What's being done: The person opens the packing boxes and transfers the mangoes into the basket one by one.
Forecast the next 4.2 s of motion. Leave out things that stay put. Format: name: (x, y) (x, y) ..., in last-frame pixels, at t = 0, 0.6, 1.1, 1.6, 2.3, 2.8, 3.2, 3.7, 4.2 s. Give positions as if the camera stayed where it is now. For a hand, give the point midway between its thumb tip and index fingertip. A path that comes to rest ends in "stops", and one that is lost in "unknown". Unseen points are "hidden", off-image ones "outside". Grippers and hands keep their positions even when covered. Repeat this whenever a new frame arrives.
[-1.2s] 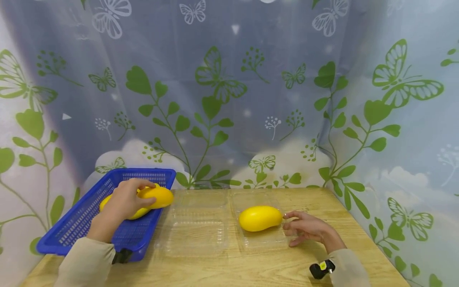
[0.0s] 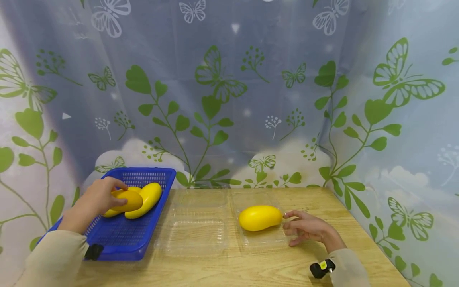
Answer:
small orange-yellow mango: (124, 200) (117, 207) (110, 213) (110, 222) (108, 226) (107, 234) stops
left hand: (133, 193) (126, 197) (120, 202) (121, 209) (116, 210) (126, 205) (150, 190) (183, 177) (209, 181)

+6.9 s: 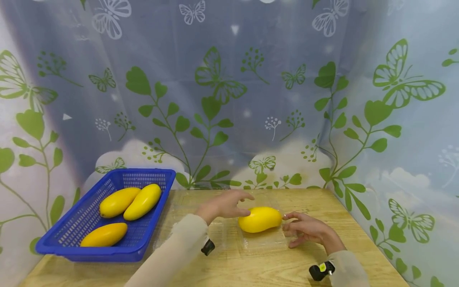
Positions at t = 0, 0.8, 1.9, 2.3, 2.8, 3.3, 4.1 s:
large yellow mango: (260, 219) (260, 219) (261, 221) (261, 220) (263, 220) (259, 220) (247, 219)
left hand: (252, 203) (257, 210) (263, 213) (263, 212) (264, 211) (260, 210) (247, 208)

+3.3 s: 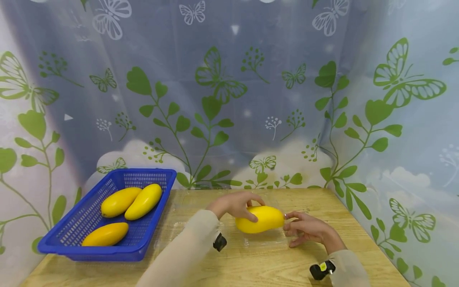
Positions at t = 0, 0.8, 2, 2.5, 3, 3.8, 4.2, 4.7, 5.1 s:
large yellow mango: (260, 219) (247, 218) (220, 205) (211, 202) (202, 201) (184, 195) (172, 192) (158, 193) (148, 194)
left hand: (260, 210) (248, 208) (223, 196) (214, 193) (207, 191) (188, 185) (178, 183) (165, 184) (155, 185)

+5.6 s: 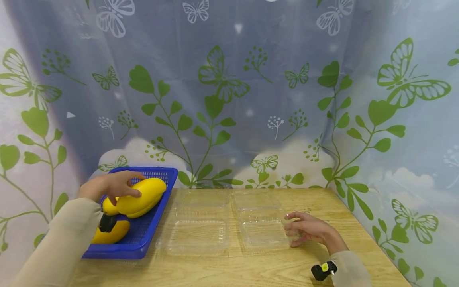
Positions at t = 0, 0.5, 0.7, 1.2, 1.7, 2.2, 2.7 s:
large yellow mango: (141, 196) (138, 205) (137, 209) (137, 216) (138, 219) stops
left hand: (148, 185) (146, 194) (147, 197) (149, 203) (149, 206) (149, 207) unknown

